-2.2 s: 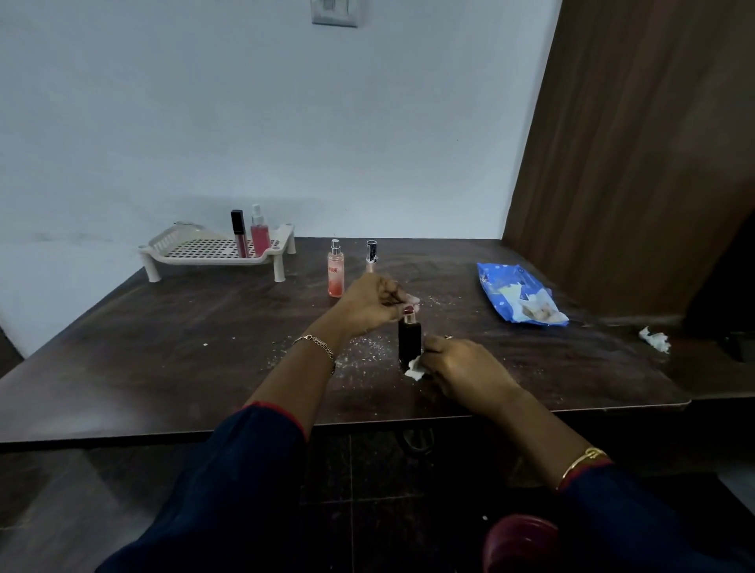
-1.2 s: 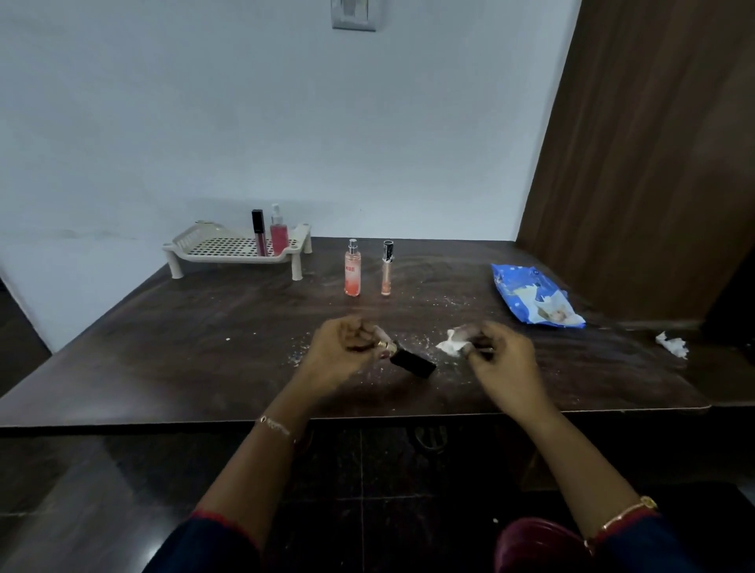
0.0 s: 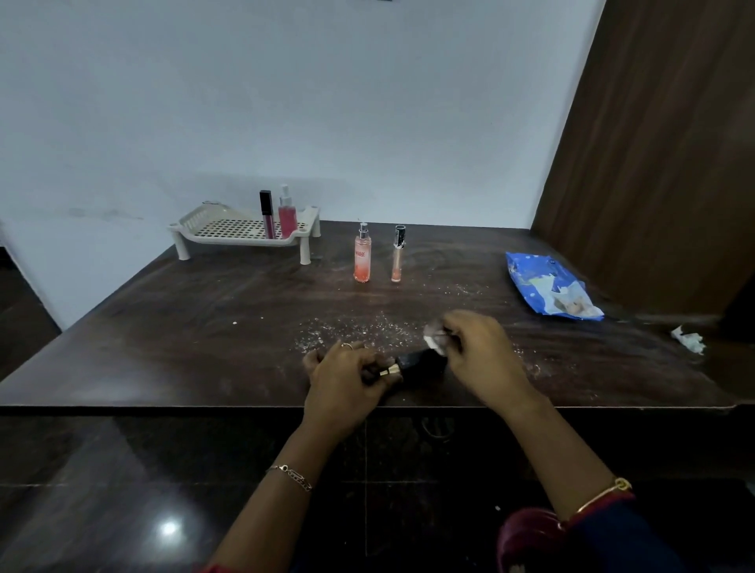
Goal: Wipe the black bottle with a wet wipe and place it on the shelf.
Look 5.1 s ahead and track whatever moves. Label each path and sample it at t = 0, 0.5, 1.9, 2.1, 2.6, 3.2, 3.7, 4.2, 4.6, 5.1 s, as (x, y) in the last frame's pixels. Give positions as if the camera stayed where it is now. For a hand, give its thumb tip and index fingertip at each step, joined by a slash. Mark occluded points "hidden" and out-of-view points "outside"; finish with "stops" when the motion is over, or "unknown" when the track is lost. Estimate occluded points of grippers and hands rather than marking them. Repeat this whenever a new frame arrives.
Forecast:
black bottle with gold sprayer: (418, 364) (415, 364) (419, 363) (421, 369) (401, 375) (407, 374) (390, 375) (414, 368) (400, 370) (398, 372)
white wet wipe: (434, 341) (435, 352) (487, 343) (478, 338) (405, 374) (410, 368) (423, 361) (435, 355) (408, 376) (405, 374)
left hand: (401, 367)/(391, 356) (403, 368)/(390, 368) (398, 365)/(389, 355) (394, 368)/(389, 357) (395, 370)/(393, 357) (396, 376)/(395, 368) (388, 372)/(390, 364) (406, 383)/(399, 374) (400, 377)/(395, 374) (406, 378)/(400, 374)
right hand: (446, 340)/(432, 339) (456, 363)/(429, 356) (499, 348)/(483, 338) (492, 343)/(475, 333) (414, 374)/(402, 383) (422, 364)/(409, 363) (413, 388)/(402, 386) (445, 352)/(429, 351) (420, 382)/(409, 387) (418, 382)/(408, 391)

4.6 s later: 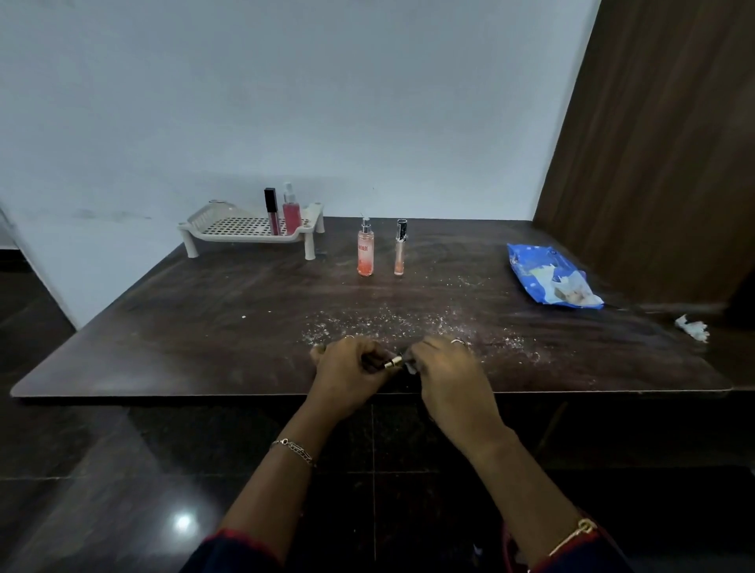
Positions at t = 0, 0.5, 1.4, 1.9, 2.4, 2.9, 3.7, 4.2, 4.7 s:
black bottle with gold sprayer: (403, 358) (401, 360) (399, 362) (417, 357) (420, 355) (419, 355) (415, 346) (436, 335) (438, 326)
white wet wipe: (410, 364) (408, 362) (426, 355) (436, 351) (443, 357) (440, 352) (423, 344) (471, 330) (476, 320)
left hand: (403, 364)/(399, 362) (409, 365)/(404, 362) (391, 359)/(394, 347) (404, 363)/(403, 349) (400, 359)/(399, 348) (402, 362)/(399, 351) (408, 352)/(417, 335) (401, 338)/(399, 332) (405, 317)/(411, 327)
right hand: (422, 369)/(412, 374) (420, 369)/(411, 378) (413, 359)/(400, 361) (453, 359)/(435, 360) (458, 367)/(443, 370) (453, 361)/(436, 357) (435, 352)/(419, 342) (474, 331)/(472, 315) (470, 318)/(479, 319)

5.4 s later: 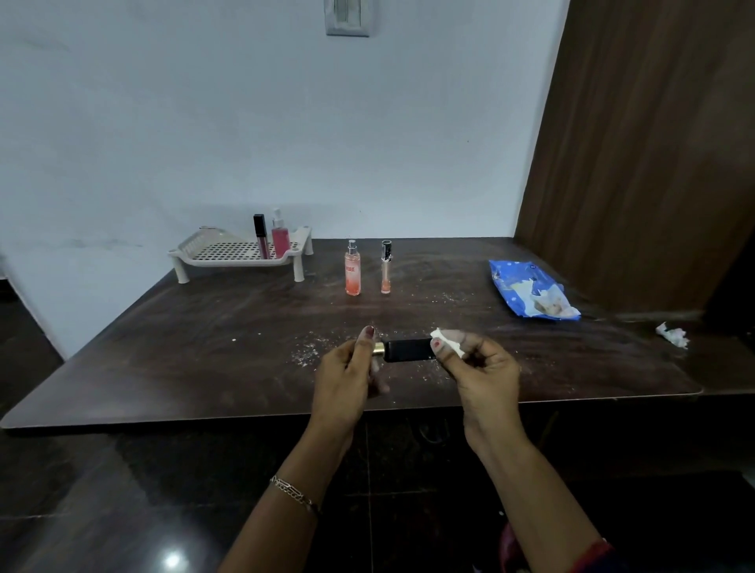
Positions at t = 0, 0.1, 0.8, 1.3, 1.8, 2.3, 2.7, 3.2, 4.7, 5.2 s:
black bottle with gold sprayer: (407, 350) (406, 348) (406, 340) (389, 335) (395, 332) (414, 324) (406, 322) (386, 316) (230, 238) (242, 238)
white wet wipe: (446, 341) (447, 342) (454, 313) (410, 329) (431, 331) (427, 363) (418, 370) (405, 348) (261, 275) (274, 274)
left hand: (370, 327)/(377, 368) (368, 325)/(371, 368) (361, 306)/(361, 341) (356, 313)/(360, 340) (349, 303)/(354, 342) (394, 269)/(405, 273) (421, 344)/(399, 278) (410, 329)/(367, 267) (243, 231)/(229, 221) (247, 232)/(243, 223)
right hand: (434, 343)/(442, 347) (435, 340)/(440, 334) (433, 306)/(435, 303) (443, 358)/(409, 329) (427, 339)/(425, 325) (434, 339)/(410, 338) (416, 346)/(400, 348) (407, 348)/(406, 334) (268, 279)/(265, 270) (279, 277)/(278, 269)

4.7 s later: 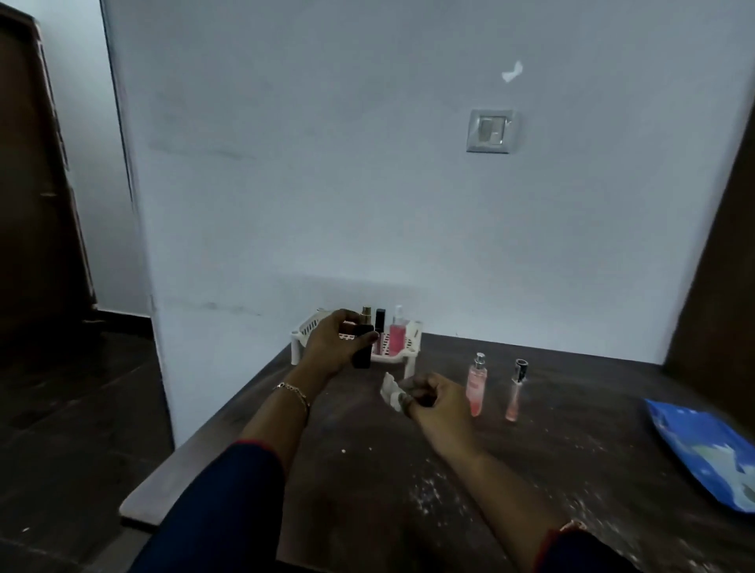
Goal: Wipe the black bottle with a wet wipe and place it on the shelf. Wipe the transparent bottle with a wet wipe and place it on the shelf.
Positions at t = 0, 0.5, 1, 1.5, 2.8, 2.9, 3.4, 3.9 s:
white wet wipe: (393, 392) (393, 382) (392, 380) (403, 386) (580, 404) (581, 405) (614, 400) (645, 432)
slim transparent bottle with silver cap: (516, 391) (516, 391) (516, 391) (516, 391) (516, 391) (516, 391) (536, 407) (577, 501)
left hand: (376, 337)/(363, 323) (368, 327)/(364, 317) (370, 334)/(365, 324) (358, 327)/(351, 311) (540, 360)/(525, 351) (540, 362)/(519, 352) (553, 368)/(532, 364) (606, 455)/(576, 448)
right hand: (399, 398)/(399, 388) (398, 386)/(399, 378) (393, 382)/(398, 375) (405, 389)/(409, 381) (582, 414)/(589, 400) (584, 413)/(592, 401) (612, 408)/(620, 397) (651, 452)/(663, 436)

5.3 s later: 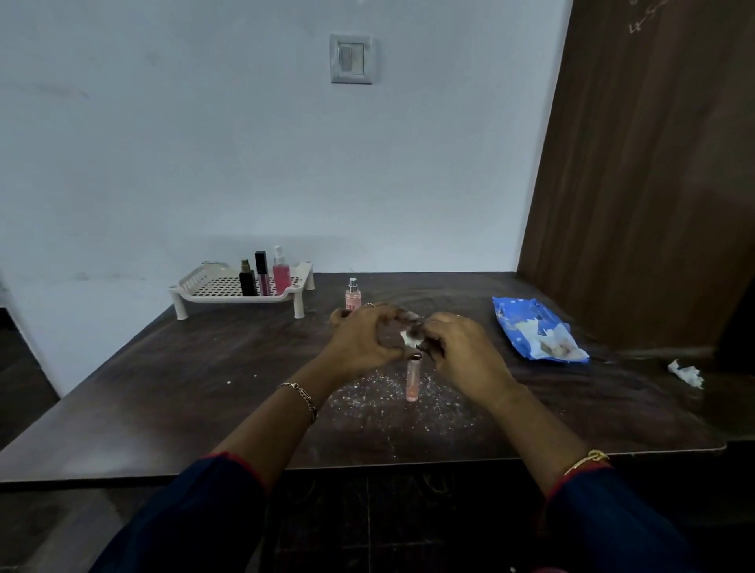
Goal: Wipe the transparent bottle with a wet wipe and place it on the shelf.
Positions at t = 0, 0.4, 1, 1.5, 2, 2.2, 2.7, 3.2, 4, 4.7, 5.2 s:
white wet wipe: (410, 338) (412, 345) (413, 349) (460, 346) (415, 357) (415, 363) (417, 357) (414, 348) (411, 380) (414, 353) (395, 385)
slim transparent bottle with silver cap: (413, 372) (412, 372) (412, 370) (413, 368) (413, 368) (413, 369) (412, 370) (407, 370) (406, 371) (404, 370) (373, 377)
left hand: (415, 351)/(415, 316) (400, 348)/(409, 322) (400, 326)/(416, 336) (418, 323)/(402, 340) (394, 325)/(412, 338) (394, 326)/(411, 336) (426, 332)/(410, 342) (409, 339)/(410, 329) (402, 340)/(403, 331) (403, 334)/(403, 333) (352, 368)/(357, 356)
right hand: (428, 348)/(412, 337) (428, 347)/(421, 344) (425, 358)/(421, 349) (463, 353)/(466, 343) (416, 361)/(424, 363) (421, 368)/(426, 365) (421, 361)/(431, 358) (417, 353)/(425, 352) (410, 385)/(416, 376) (411, 356)/(414, 344) (388, 390)/(390, 376)

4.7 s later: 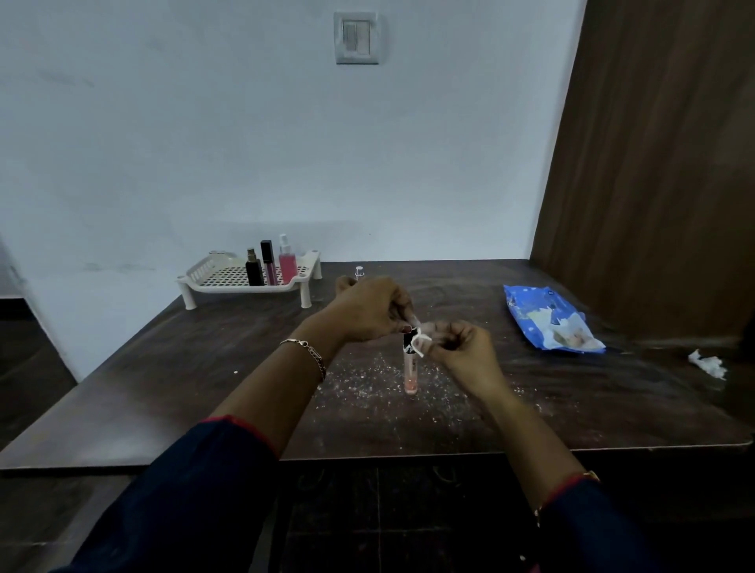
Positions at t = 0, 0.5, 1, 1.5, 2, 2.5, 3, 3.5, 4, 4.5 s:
white wet wipe: (421, 344) (401, 375) (406, 372) (412, 371) (419, 359) (421, 375) (416, 375) (417, 373) (422, 331) (460, 331)
slim transparent bottle with silver cap: (410, 360) (378, 368) (380, 361) (398, 351) (408, 354) (413, 353) (418, 349) (418, 347) (435, 338) (419, 329)
left hand: (409, 324)/(410, 323) (357, 359)/(362, 347) (362, 339)/(362, 342) (404, 313)/(381, 324) (421, 324)/(412, 319) (412, 320)/(412, 317) (433, 315)/(412, 320) (438, 313)/(414, 315) (404, 313)/(420, 295) (378, 329)/(392, 302)
right hand: (418, 347)/(421, 335) (395, 380)/(397, 366) (399, 382)/(408, 370) (400, 382)/(416, 369) (416, 368)/(419, 358) (421, 377)/(425, 370) (424, 376)/(419, 378) (426, 366)/(418, 367) (429, 319)/(433, 320) (463, 340)/(469, 329)

